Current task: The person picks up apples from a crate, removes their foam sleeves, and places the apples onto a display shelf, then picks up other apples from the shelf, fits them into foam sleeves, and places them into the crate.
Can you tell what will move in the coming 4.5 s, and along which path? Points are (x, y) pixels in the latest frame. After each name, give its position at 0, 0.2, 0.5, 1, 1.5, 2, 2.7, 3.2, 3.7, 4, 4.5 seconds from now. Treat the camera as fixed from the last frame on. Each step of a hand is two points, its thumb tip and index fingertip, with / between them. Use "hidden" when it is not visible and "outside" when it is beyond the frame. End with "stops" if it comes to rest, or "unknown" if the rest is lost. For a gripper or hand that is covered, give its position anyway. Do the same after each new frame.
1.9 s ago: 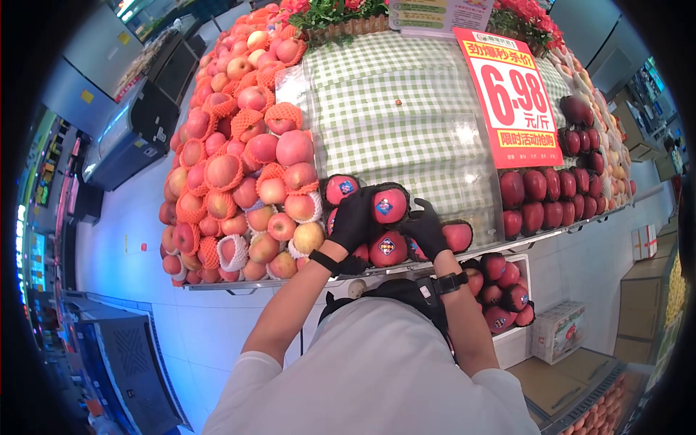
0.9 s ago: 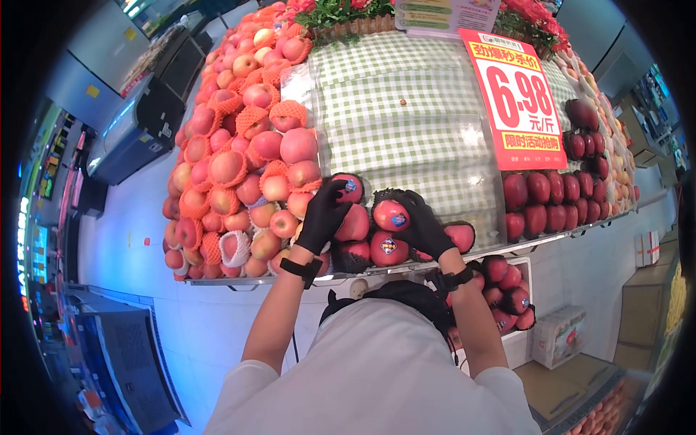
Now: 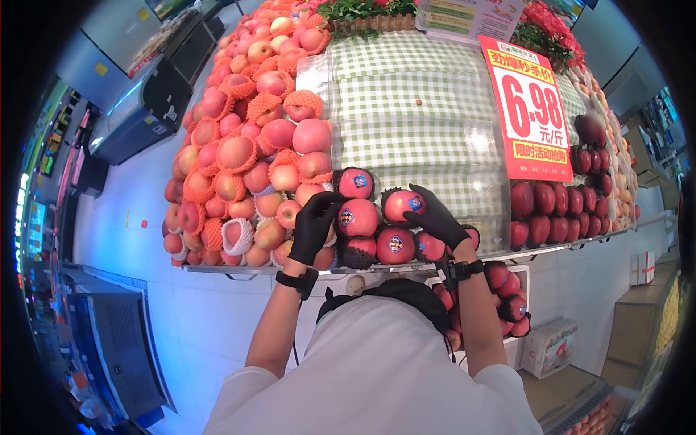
red apple with blue sticker: hidden hidden hidden hidden hidden (497, 274) (497, 274) (497, 274) (498, 273) (513, 288) (502, 340)
black foam net sleeve: hidden hidden hidden hidden hidden hidden (492, 271) (491, 272) (491, 274) (509, 289) (500, 333)
left hand: (337, 206)/(339, 198) (339, 206)/(341, 198) (341, 211)/(344, 202) (343, 210)/(346, 200) (346, 209)/(349, 206) (363, 230)/(358, 239) (393, 266)/(397, 266) (409, 307)/(409, 303) (394, 318)/(395, 313) (412, 324)/(415, 317) (483, 348)/(486, 321)
right hand: (403, 221)/(411, 187) (400, 224)/(411, 187) (394, 226)/(402, 190) (402, 211)/(411, 183) (448, 198)/(443, 202) (491, 284)/(490, 286) (476, 330)/(484, 327) (488, 278)/(509, 274) (489, 267)/(505, 265) (505, 283)/(520, 277) (484, 345)/(518, 333)

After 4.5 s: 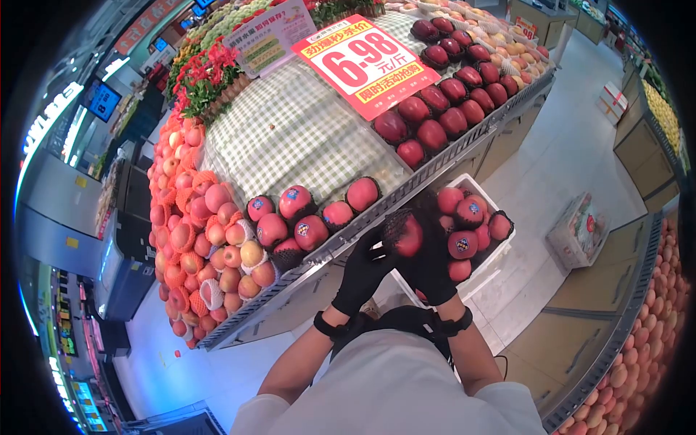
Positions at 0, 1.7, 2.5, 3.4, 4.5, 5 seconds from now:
red apple with blue sticker: (406, 234) (445, 243) (366, 248) (405, 225) (399, 241) (363, 250)
black foam net sleeve: (396, 229) (388, 265) (394, 257) (375, 249) (379, 245) (360, 269)
left hand: (397, 254)/(384, 230) (366, 260)/(369, 247) (360, 259)/(367, 243) (358, 250)/(360, 239) (368, 270)/(372, 238) (376, 275)/(346, 231)
right hand: (391, 250)/(410, 215) (451, 265)/(441, 229) (409, 256)/(400, 234) (408, 238)/(412, 214) (379, 266)/(406, 221) (374, 270)/(383, 232)

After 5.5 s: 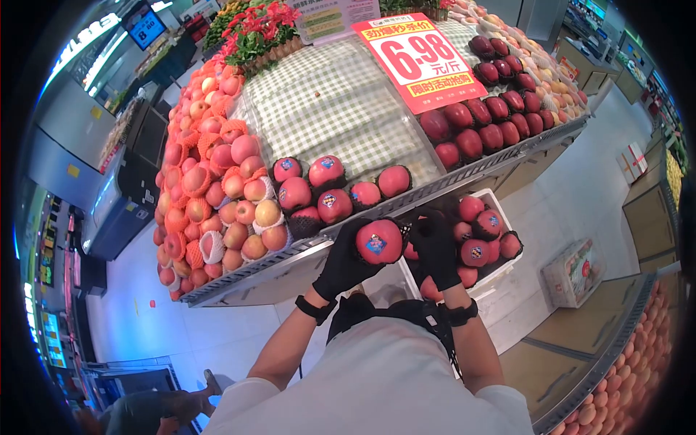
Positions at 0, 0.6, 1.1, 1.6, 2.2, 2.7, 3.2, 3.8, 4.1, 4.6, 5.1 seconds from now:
red apple with blue sticker: (380, 241) (351, 236) (355, 160) (357, 168) stops
black foam net sleeve: (402, 235) (347, 227) (355, 172) (351, 161) (361, 153) stops
red apple with blue sticker: (488, 223) (488, 223) (488, 223) (488, 223) (488, 223) (488, 223) (488, 223) (486, 221) (487, 219) (470, 214) (422, 232)
black foam net sleeve: (481, 232) (481, 232) (481, 232) (481, 232) (481, 232) (481, 232) (481, 232) (479, 230) (480, 227) (460, 218) (418, 232)
left hand: (388, 263)/(372, 220) (353, 253)/(350, 212) (310, 231)/(297, 201) (305, 236)/(294, 214) (313, 230)/(317, 232) (355, 243)/(354, 251) (375, 262)/(377, 266) (366, 270)/(370, 274) (360, 273)/(365, 276) (384, 265)/(383, 250) (401, 256)/(390, 231)
right hand: (410, 229)/(415, 211) (351, 249)/(334, 200) (352, 168)/(343, 149) (355, 182)/(344, 150) (405, 177)/(414, 180) (456, 259)/(457, 259) (480, 263)/(482, 268) (471, 227)/(495, 208) (477, 219)/(494, 209) (470, 214)/(472, 203) (437, 227)/(423, 217)

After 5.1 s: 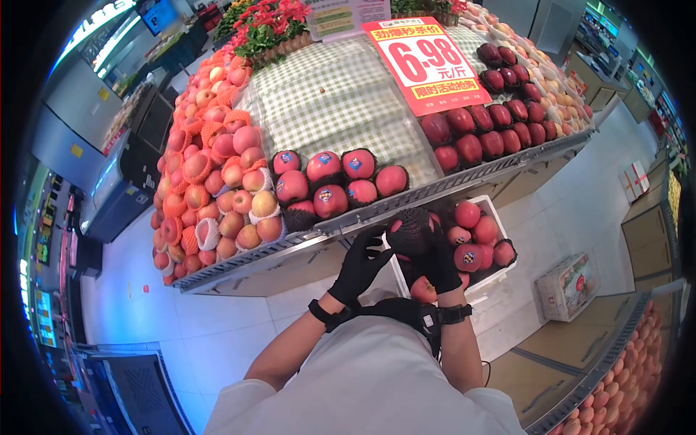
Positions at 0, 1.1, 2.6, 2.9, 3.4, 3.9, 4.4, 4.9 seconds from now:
red apple with blue sticker: (414, 232) (401, 233) (366, 237) (382, 243) (407, 228) (457, 213) (440, 222) (402, 254)
black foam net sleeve: (410, 232) (382, 226) (393, 239) (357, 238) (359, 234) (361, 238) (373, 233) (396, 224)
left hand: (392, 254)/(382, 229) (379, 247)/(363, 211) (376, 264)/(355, 217) (366, 249)/(360, 221) (347, 238)/(347, 221) (353, 243)/(351, 224) (363, 241)/(365, 216) (376, 248)/(395, 223)
right hand: (429, 228)/(416, 217) (381, 255)/(412, 208) (380, 272)/(396, 221) (373, 269)/(389, 220) (398, 248)/(413, 210) (423, 237)/(424, 222) (427, 238)/(435, 215) (398, 253)/(410, 218)

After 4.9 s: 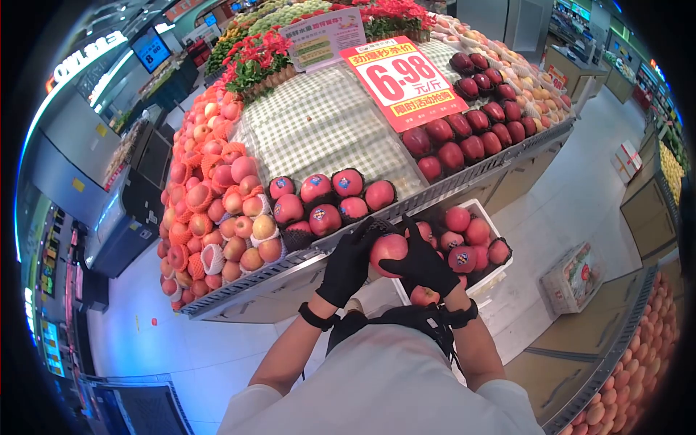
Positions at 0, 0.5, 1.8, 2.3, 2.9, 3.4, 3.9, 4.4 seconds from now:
red apple with blue sticker: (389, 254) (387, 246) (412, 245) (395, 235) (378, 227) (387, 234) (388, 248) (369, 255)
black foam net sleeve: (381, 228) (377, 237) (393, 234) (415, 231) (399, 227) (379, 253) (377, 233) (358, 242)
left hand: (365, 253)/(380, 228) (379, 258)/(379, 231) (391, 234)/(391, 228) (411, 258)/(394, 213) (399, 248)/(372, 208) (364, 233)/(365, 222) (372, 250)/(367, 234) (356, 249)/(350, 240)
right hand: (384, 253)/(392, 221) (379, 263)/(383, 229) (408, 263)/(415, 224) (407, 249)/(416, 216) (406, 246)/(412, 221) (403, 252)/(407, 222) (382, 267)/(395, 230) (375, 266)/(370, 236)

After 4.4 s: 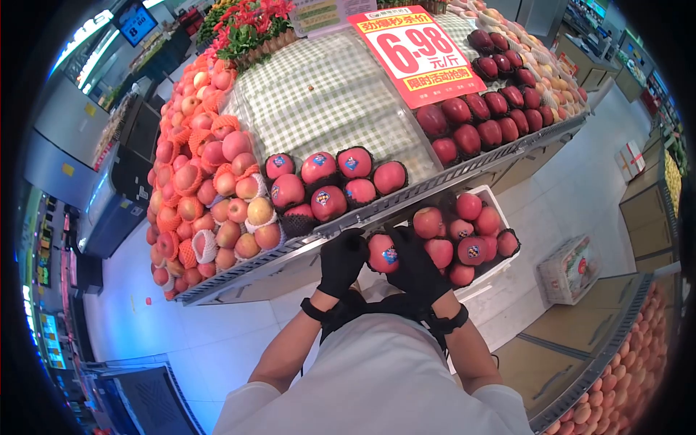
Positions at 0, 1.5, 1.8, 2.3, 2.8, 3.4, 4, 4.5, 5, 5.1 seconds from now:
red apple with blue sticker: (383, 252) (422, 164) stops
black foam net sleeve: (371, 239) (418, 151) stops
red apple with diamond sticker in black sleeve: (472, 250) (472, 250) (472, 250) (472, 250) (472, 250) (473, 248) (453, 232) (429, 232) (436, 224) (432, 224)
left hand: (367, 245)/(360, 233) (331, 249)/(334, 251) (341, 248)/(345, 263) (345, 249)/(345, 271) (332, 253)/(337, 277) (337, 249)/(343, 272) (409, 247)/(410, 226) (403, 238)/(400, 219) (440, 253)/(418, 211) (443, 254)/(422, 205)
right hand: (389, 265)/(385, 232) (460, 182)/(457, 169) (483, 236)/(481, 232) (481, 271)/(496, 251) (471, 270)/(481, 233) (472, 263)/(481, 236) (454, 251)/(467, 217) (423, 251)/(441, 218) (436, 241)/(454, 213) (431, 245)/(452, 218)

